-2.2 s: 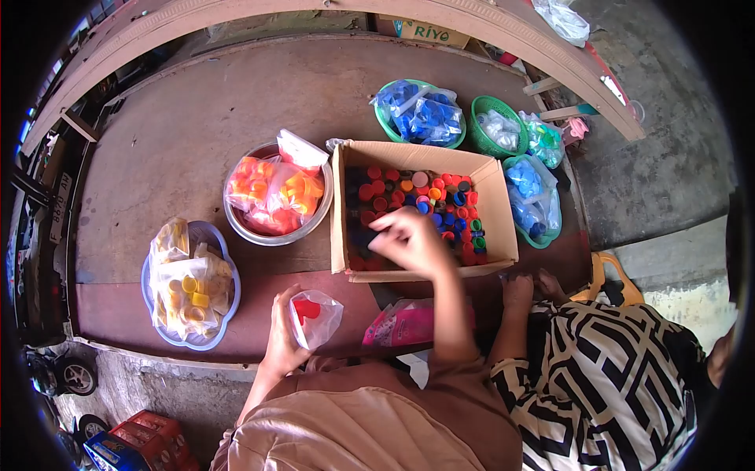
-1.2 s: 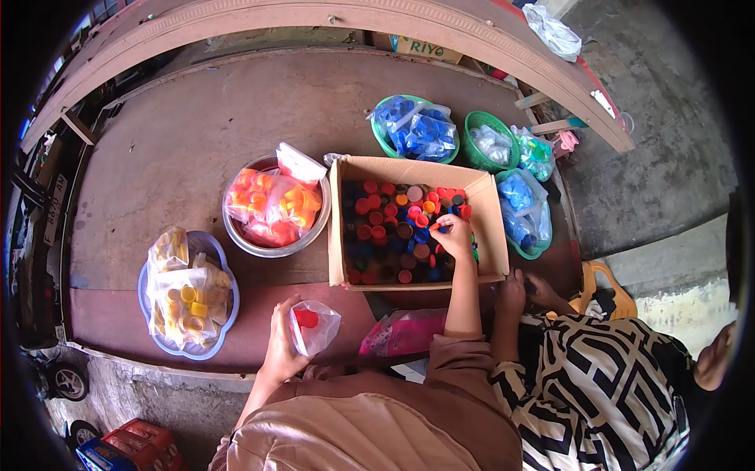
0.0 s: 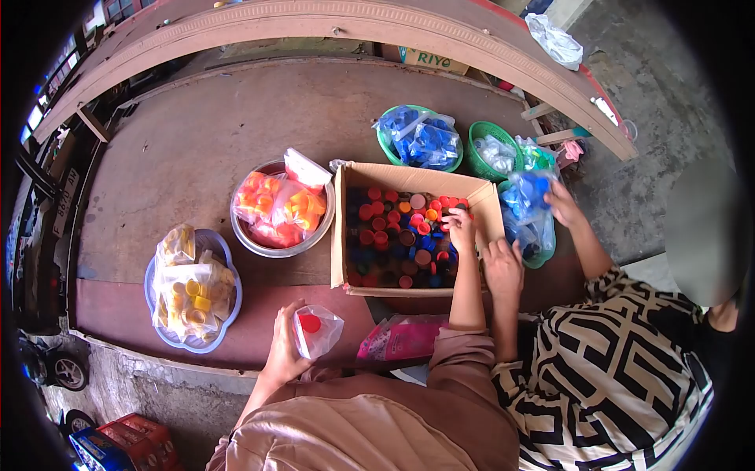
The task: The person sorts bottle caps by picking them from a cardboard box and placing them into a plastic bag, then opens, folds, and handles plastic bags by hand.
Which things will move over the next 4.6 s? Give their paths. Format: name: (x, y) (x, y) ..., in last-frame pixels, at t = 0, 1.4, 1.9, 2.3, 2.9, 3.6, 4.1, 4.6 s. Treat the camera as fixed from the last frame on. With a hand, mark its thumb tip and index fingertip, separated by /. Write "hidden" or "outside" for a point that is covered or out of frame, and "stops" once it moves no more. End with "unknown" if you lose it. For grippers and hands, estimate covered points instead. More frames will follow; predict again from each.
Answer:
red bottle cap: hidden hidden hidden (446, 223) (310, 330) hidden hidden hidden
right hand: (442, 216)/(446, 212) (320, 318)/(318, 312) (447, 226)/(450, 221) (441, 227)/(448, 213) (321, 338)/(313, 325) (434, 244)/(445, 228) (424, 262)/(441, 238) (392, 256)/(398, 245)

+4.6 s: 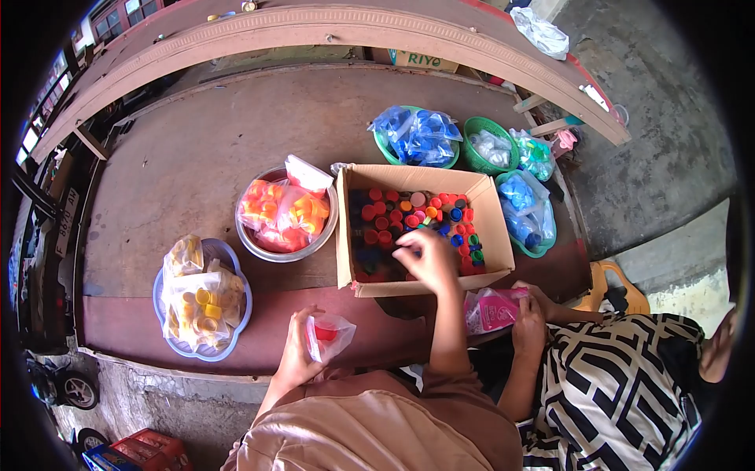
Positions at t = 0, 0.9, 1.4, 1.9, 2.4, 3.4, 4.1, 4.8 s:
red bottle cap: hidden (435, 249) (331, 340) hidden hidden hidden hidden hidden
right hand: (398, 253)/(403, 242) (436, 252)/(434, 240) (332, 349)/(323, 332) (396, 244)/(392, 239) (397, 241)/(389, 219) (408, 250)/(405, 239) (399, 227)/(396, 216) (398, 213)/(401, 198)

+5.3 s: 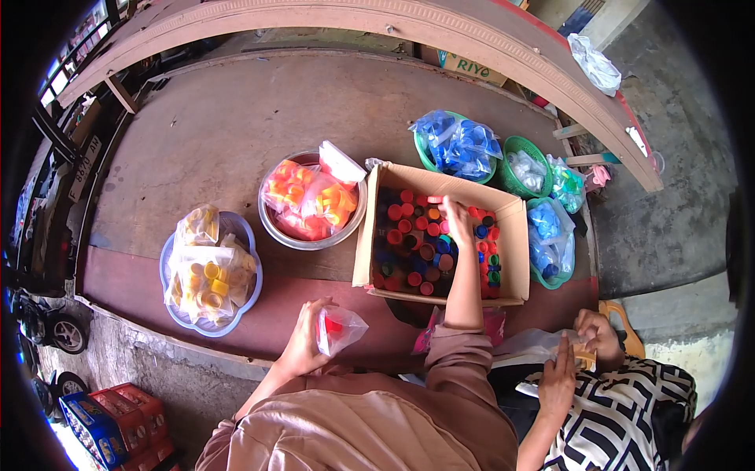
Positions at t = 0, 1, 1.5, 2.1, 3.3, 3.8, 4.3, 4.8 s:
clear plastic bag of red caps: (339, 330) (335, 334) (324, 331) hidden (325, 339) (323, 324) stops
red bottle cap: hidden (430, 229) (333, 332) hidden hidden hidden hidden hidden
red bottle cap: hidden hidden hidden hidden hidden (465, 219) (464, 217) (455, 197)
right hand: (440, 205)/(440, 202) (435, 226)/(433, 224) (329, 328)/(327, 322) (416, 202)/(421, 201) (376, 270)/(372, 258) (458, 216)/(467, 214) (454, 217)/(461, 221) (469, 199)/(460, 193)

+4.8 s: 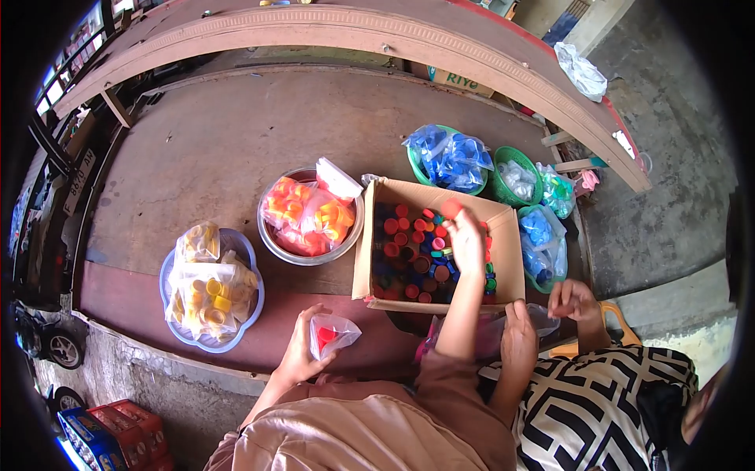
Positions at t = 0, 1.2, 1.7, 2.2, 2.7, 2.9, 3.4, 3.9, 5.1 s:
clear plastic bag of red caps: (332, 336) (337, 332) (336, 333) (337, 333) (338, 333) (336, 329) (333, 328) (328, 320) (303, 305)
red bottle cap: hidden hidden (390, 275) (362, 300) hidden hidden hidden hidden hidden
left hand: (335, 353)/(320, 308) (339, 349)/(325, 304) (339, 349)/(323, 304) (341, 351)/(324, 306) (346, 353)/(328, 310) (347, 351)/(325, 304) (344, 349)/(320, 296) (333, 341)/(319, 296) (283, 291)/(306, 285)
right hand: (463, 211)/(455, 206) (390, 286)/(385, 277) (390, 271)/(380, 266) (353, 303)/(354, 291) (442, 265)/(437, 261) (390, 293)/(389, 291) (378, 285)/(377, 286) (372, 266)/(376, 265) (394, 273)/(393, 271)

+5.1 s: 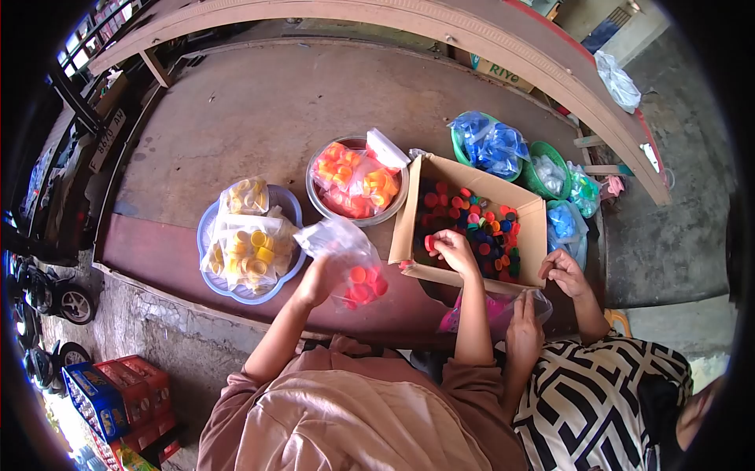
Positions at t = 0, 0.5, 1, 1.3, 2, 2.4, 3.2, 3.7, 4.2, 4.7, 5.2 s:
clear plastic bag of red caps: (348, 261) (367, 273) (366, 281) (369, 275) (365, 271) (366, 272) (367, 269) (366, 268) (368, 271) (368, 273) (376, 270)
red bottle cap: (429, 244) (377, 269) hidden hidden hidden hidden hidden hidden hidden hidden hidden
pink bottle cap: hidden hidden hidden hidden hidden (456, 247) (473, 226) (482, 215) stops
red bottle cap: hidden hidden hidden hidden hidden hidden hidden hidden hidden (491, 244) (428, 228)
left hand: (331, 246)/(351, 244) (379, 292)/(370, 257) (370, 300)/(370, 267) (372, 290)/(370, 263) (369, 286)/(369, 267) (369, 287)/(369, 267) (369, 284)/(371, 267) (367, 284)/(370, 266) (368, 287)/(371, 266) (367, 291)/(370, 267) (373, 287)/(375, 261)
right hand: (432, 242)/(431, 241) (389, 274)/(393, 271) (463, 261)/(462, 256) (456, 268)/(456, 264) (458, 271)/(461, 269) (456, 246)/(451, 242) (485, 222)/(477, 207) (491, 266)/(496, 254) (485, 267)/(495, 259) (494, 243)/(491, 236) (432, 229)/(428, 219)

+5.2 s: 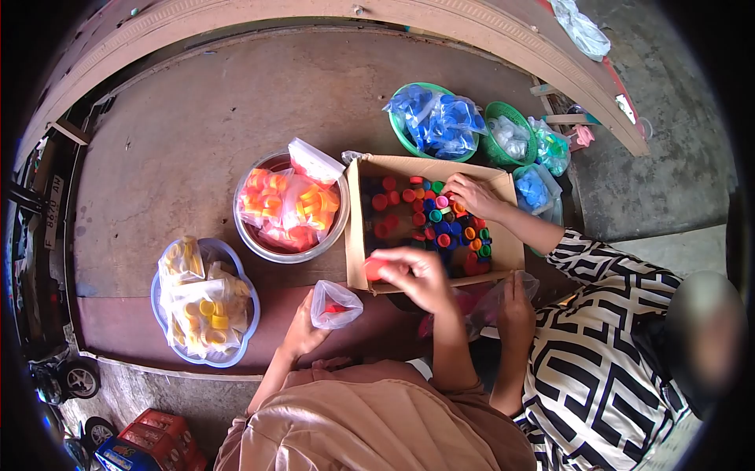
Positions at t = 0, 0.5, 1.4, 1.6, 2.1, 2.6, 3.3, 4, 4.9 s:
clear plastic bag of red caps: (335, 306) (333, 310) (331, 312) (336, 315) (336, 314) (336, 315) (335, 332) (314, 372) (276, 375)
red bottle cap: hidden hidden hidden hidden hidden (418, 239) (389, 290) (351, 355) (337, 384)
left hand: (336, 325)/(331, 296) (338, 328)/(332, 299) (340, 328)/(331, 300) (342, 328)/(332, 296) (340, 327)/(332, 298) (338, 328)/(331, 297) (336, 344)/(322, 302) unknown
right hand: (381, 270)/(374, 256) (414, 240)/(417, 233) (395, 256)/(400, 242) (430, 239)/(434, 227) (427, 233)/(431, 228) (426, 247)/(428, 243) (346, 345)/(342, 328) (329, 376)/(334, 370) (274, 396)/(280, 390)

